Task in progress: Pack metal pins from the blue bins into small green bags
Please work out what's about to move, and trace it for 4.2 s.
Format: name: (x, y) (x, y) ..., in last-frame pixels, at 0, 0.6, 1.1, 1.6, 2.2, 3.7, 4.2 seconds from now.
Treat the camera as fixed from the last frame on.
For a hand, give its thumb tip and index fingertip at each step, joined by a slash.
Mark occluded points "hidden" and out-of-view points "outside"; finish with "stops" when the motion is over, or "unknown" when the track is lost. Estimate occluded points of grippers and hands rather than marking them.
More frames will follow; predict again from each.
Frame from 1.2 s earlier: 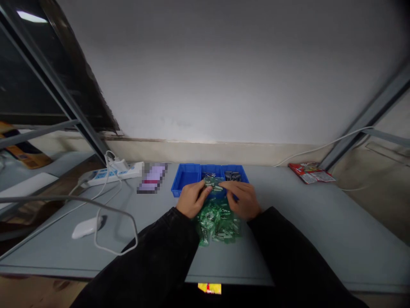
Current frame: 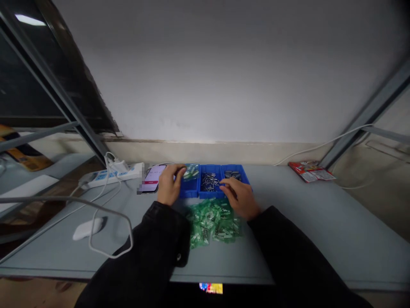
small green bag of metal pins: hidden hidden (205, 207) (209, 202) (212, 194) (214, 190) (209, 184)
left hand: (184, 169)/(186, 168) (183, 173)/(182, 177) (186, 174)/(188, 171) (191, 175)/(194, 170) (214, 195)/(212, 195) (214, 193)/(209, 196) (209, 186)/(205, 192)
right hand: (221, 188)/(219, 186) (206, 224)/(216, 213) (208, 212)/(214, 213) (215, 197)/(219, 202) (214, 197)/(217, 196) (218, 194)/(220, 198) (224, 190)/(212, 183)

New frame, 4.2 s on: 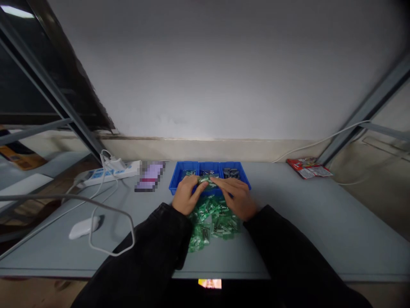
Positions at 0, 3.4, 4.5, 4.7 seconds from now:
small green bag of metal pins: (207, 181) (187, 178) stops
left hand: (208, 183)/(204, 189) (203, 190)/(203, 195) (196, 225)/(201, 225) (192, 224)/(197, 223)

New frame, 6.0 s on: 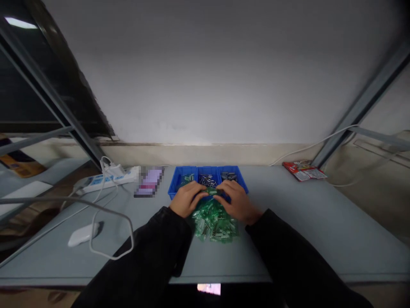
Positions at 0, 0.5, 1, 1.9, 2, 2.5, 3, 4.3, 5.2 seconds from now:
small green bag of metal pins: (212, 192) (213, 195) (212, 194) (214, 195) (212, 194) (212, 201) (210, 194) (186, 182) (186, 182)
left hand: (207, 194)/(207, 191) (210, 198)/(210, 196) (211, 200)/(211, 189) (211, 200)/(213, 187) (210, 200)/(213, 188) (207, 205)/(215, 194) (210, 197)/(211, 189) (182, 180)/(182, 178) (183, 177)/(184, 174)
right hand: (215, 195)/(216, 193) (215, 197)/(217, 196) (214, 198)/(216, 194) (213, 198)/(213, 199) (212, 198)/(214, 197) (211, 204)/(215, 205) (213, 197)/(216, 198) (222, 200)/(212, 203) (213, 206)/(208, 210)

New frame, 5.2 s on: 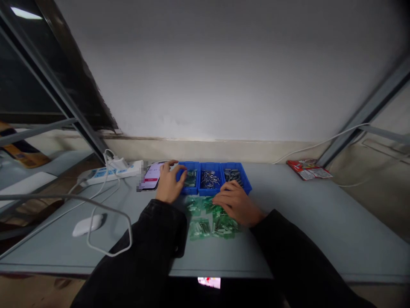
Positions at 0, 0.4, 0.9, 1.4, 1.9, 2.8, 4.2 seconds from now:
small green bag of metal pins: hidden (221, 192) (221, 192) (221, 192) (219, 193) (215, 188) (213, 181)
left hand: (186, 172)/(187, 169) (207, 186)/(212, 182) (195, 196)/(207, 197) (201, 193)/(211, 193) (214, 195)/(217, 186) (212, 190)/(210, 187) (207, 184)/(203, 177)
right hand: (216, 202)/(211, 205) (227, 185)/(222, 184) (228, 184)/(224, 185) (228, 183)/(225, 184) (224, 186)/(225, 187) (220, 192)/(219, 182) (223, 186)/(220, 176)

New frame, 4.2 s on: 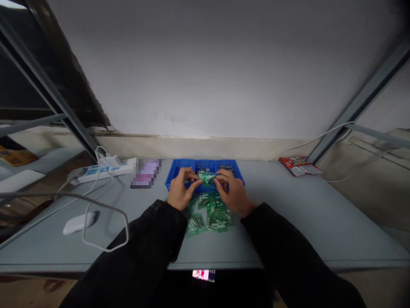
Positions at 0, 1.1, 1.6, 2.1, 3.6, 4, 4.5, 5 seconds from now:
small green bag of metal pins: (207, 177) (207, 177) (207, 177) (206, 179) (207, 184) stops
left hand: (201, 180)/(197, 173) (201, 180)/(200, 175) (198, 179)/(203, 176) (201, 180)/(201, 179) (204, 184)/(204, 182) (204, 185)/(205, 184) stops
right hand: (217, 182)/(214, 172) (216, 181)/(214, 174) (218, 182)/(210, 177) (214, 183)/(214, 180) (210, 188)/(209, 186) stops

